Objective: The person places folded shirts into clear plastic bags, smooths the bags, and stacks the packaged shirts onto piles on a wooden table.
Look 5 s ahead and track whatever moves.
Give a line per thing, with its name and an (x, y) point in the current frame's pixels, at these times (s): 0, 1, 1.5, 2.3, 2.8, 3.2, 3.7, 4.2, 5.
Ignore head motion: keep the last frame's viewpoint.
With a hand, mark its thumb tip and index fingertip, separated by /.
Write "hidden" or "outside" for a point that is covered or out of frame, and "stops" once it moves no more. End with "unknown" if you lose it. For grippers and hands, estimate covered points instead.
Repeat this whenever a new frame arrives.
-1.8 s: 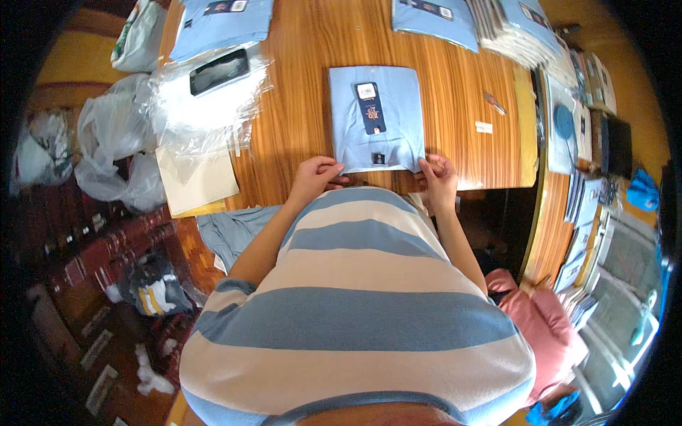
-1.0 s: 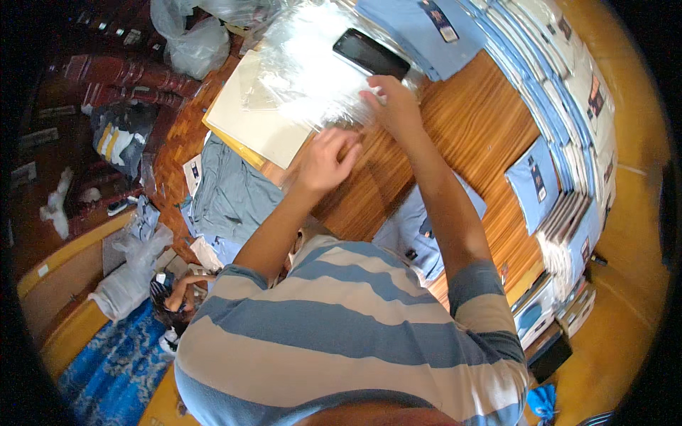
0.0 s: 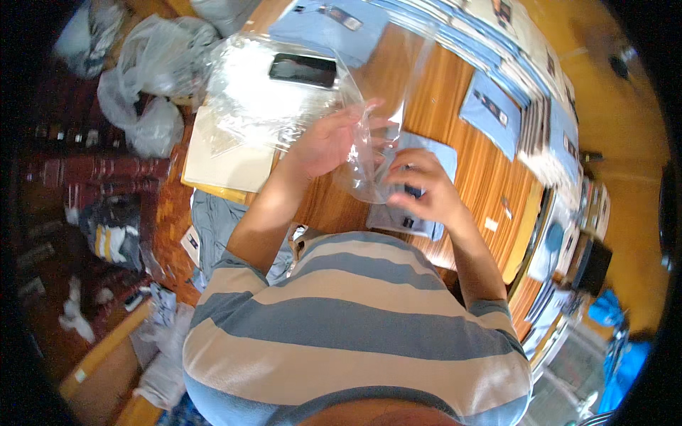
folded light blue shirt with tag: (416, 183) (416, 183) (416, 183) (416, 183) (416, 183) (416, 183) (410, 197) (415, 155) (419, 201)
clear plastic bag: (382, 112) (422, 97) (429, 108) (418, 133) (421, 145) (423, 153) (410, 186) (414, 151) (425, 206)
left hand: (345, 99)/(385, 103) (399, 111)/(391, 108) (407, 117)/(402, 116) (379, 167)/(374, 166) (371, 186)/(376, 175) (375, 184)/(377, 179) (362, 233)/(360, 225) (424, 214)/(421, 210) (385, 191)/(404, 173)
right hand: (398, 186)/(395, 172) (446, 140)/(448, 141) (463, 151)/(457, 148) (443, 195)/(442, 202) (441, 207)/(447, 203) (438, 215)/(444, 214) (421, 255)/(422, 253) (425, 190)/(419, 202) (439, 228)/(434, 234)

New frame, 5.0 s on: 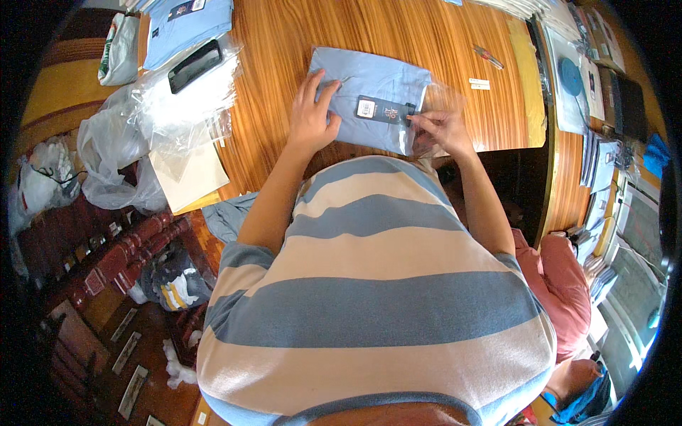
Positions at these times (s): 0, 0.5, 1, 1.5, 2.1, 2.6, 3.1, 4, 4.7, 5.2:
folded light blue shirt with tag: (368, 99) (368, 98) (368, 96) (374, 102) (354, 98) (378, 133) (329, 78) (341, 63) stops
clear plastic bag: (378, 101) (378, 100) (376, 97) (381, 103) (362, 102) (386, 144) (339, 85) (347, 74) stops
left hand: (332, 110)/(336, 82) (339, 106)/(333, 79) (344, 106)/(334, 74) (353, 106)/(354, 80) (388, 164)/(392, 123) (342, 129)/(354, 105) (372, 94)/(364, 68) (399, 111)/(417, 91) (389, 121)/(409, 101) (393, 123)/(416, 105)
right hand: (416, 115)/(417, 124) (402, 116)/(399, 119) (394, 96)/(386, 98) (402, 111)/(427, 114) (399, 119)/(405, 134) (429, 117)/(437, 96) (373, 150)/(368, 144) (437, 132)/(433, 126) (405, 132)/(401, 124) (416, 158)/(415, 150)

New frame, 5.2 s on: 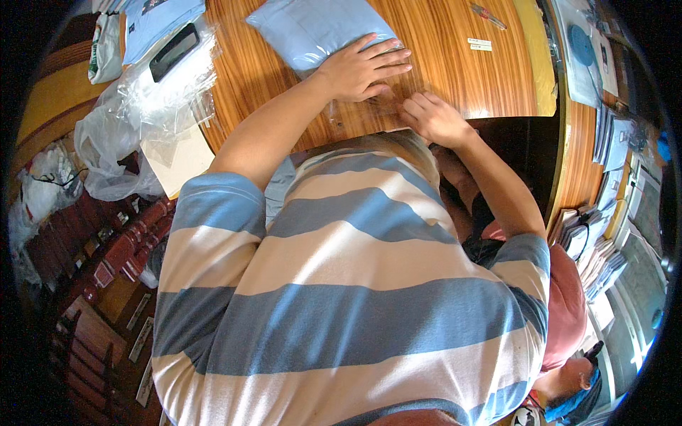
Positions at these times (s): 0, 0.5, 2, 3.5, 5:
folded light blue shirt with tag: (325, 30) (330, 40) (352, 40) (329, 38) (343, 55)
clear plastic bag: (335, 40) (339, 52) (354, 53) (329, 38) (343, 55)
left hand: (386, 88)/(410, 67) (389, 83)/(413, 65) (401, 88)/(422, 61) (287, 52)/(293, 58) (323, 53)/(319, 18)
right hand: (413, 124)/(410, 115) (391, 120)/(388, 112) (373, 155)/(366, 147) (387, 30)/(381, 45) (353, 78)/(351, 55)

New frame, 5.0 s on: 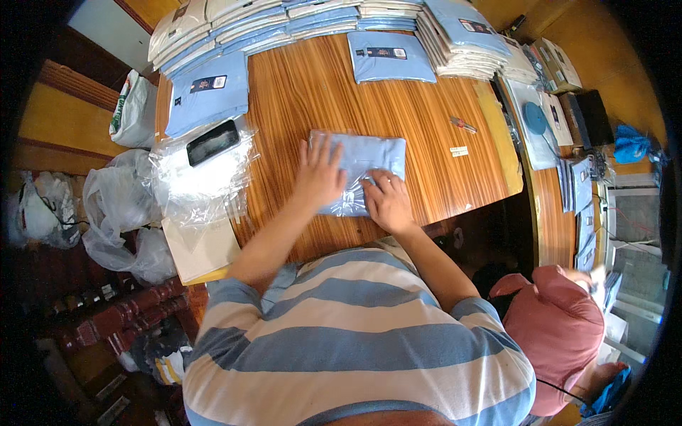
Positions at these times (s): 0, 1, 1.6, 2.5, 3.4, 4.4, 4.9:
folded light blue shirt with tag: (357, 174) (361, 157) (359, 156) (358, 156) (357, 158) (361, 167) (375, 124)
clear plastic bag: (357, 174) (361, 157) (359, 156) (358, 156) (357, 158) (361, 167) (375, 124)
left hand: (339, 171)/(337, 140) (360, 168)/(352, 141) (359, 168)/(352, 140) (363, 170)/(356, 142) (363, 166)/(355, 138) (308, 167)/(310, 159) (339, 135)/(333, 121)
right hand: (365, 193)/(364, 174) (358, 168)/(363, 140) (357, 166)/(363, 138) unknown

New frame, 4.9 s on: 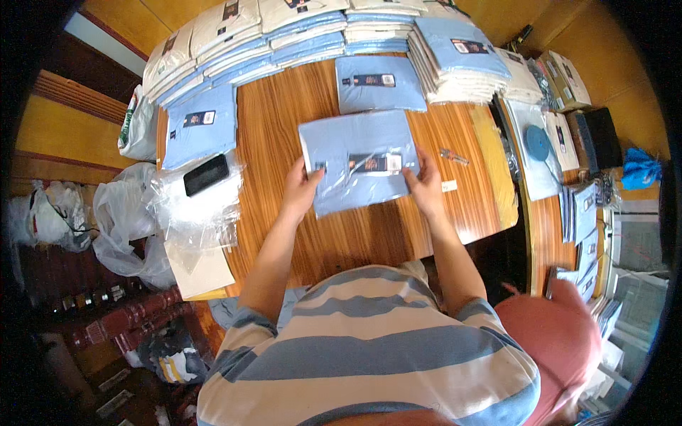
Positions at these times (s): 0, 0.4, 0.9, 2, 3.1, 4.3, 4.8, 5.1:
folded light blue shirt with tag: (358, 160) (377, 90) (374, 80) (379, 83) (379, 83) (379, 83) hidden hidden
clear plastic bag: (358, 160) (377, 90) (374, 80) (379, 83) (379, 83) (379, 83) hidden hidden
folded light blue shirt with tag: (200, 126) (200, 126) (200, 126) (198, 129) (335, 178) (361, 188) stops
left hand: (323, 171)/(318, 155) (361, 126)/(337, 87) (362, 118)/(337, 79) (254, 132)/(264, 122) (304, 193)/(309, 186) (332, 240)/(328, 229) (331, 241)/(329, 236) (328, 232)/(329, 234)
right hand: (404, 169)/(414, 148) (412, 124)/(412, 100) (414, 107)/(407, 90) (229, 107)/(239, 102) (392, 158)/(389, 154) (404, 230)/(407, 221) (404, 227)/(406, 223) (400, 217)/(401, 221)

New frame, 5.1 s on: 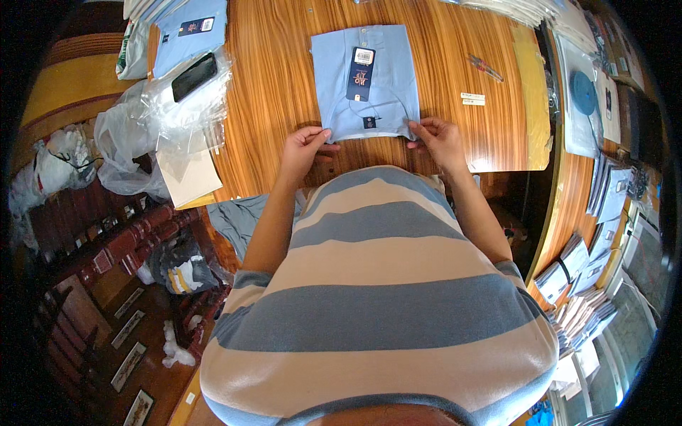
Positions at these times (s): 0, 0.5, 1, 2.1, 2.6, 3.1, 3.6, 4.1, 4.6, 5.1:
small red-handled thread snips: (485, 68) (485, 68) (485, 68) (473, 74) (411, 125) (384, 135) (406, 131) (470, 104) stops
left hand: (326, 131)/(328, 133) (330, 133)/(326, 131) (333, 135)/(332, 149) (377, 145)/(376, 140) (365, 136)/(362, 132) (368, 141)/(365, 136) (364, 154)/(360, 152) (330, 148)/(321, 124) (326, 132)/(324, 132) (332, 132)/(327, 141)
right hand: (413, 123)/(413, 128) (417, 123)/(419, 119) (412, 142)/(416, 127) (480, 84)/(484, 77) (412, 138)/(415, 120) (401, 147)/(394, 129) (411, 139)/(411, 121) (441, 122)/(444, 103) (410, 114)/(411, 116) (412, 126)/(412, 129)

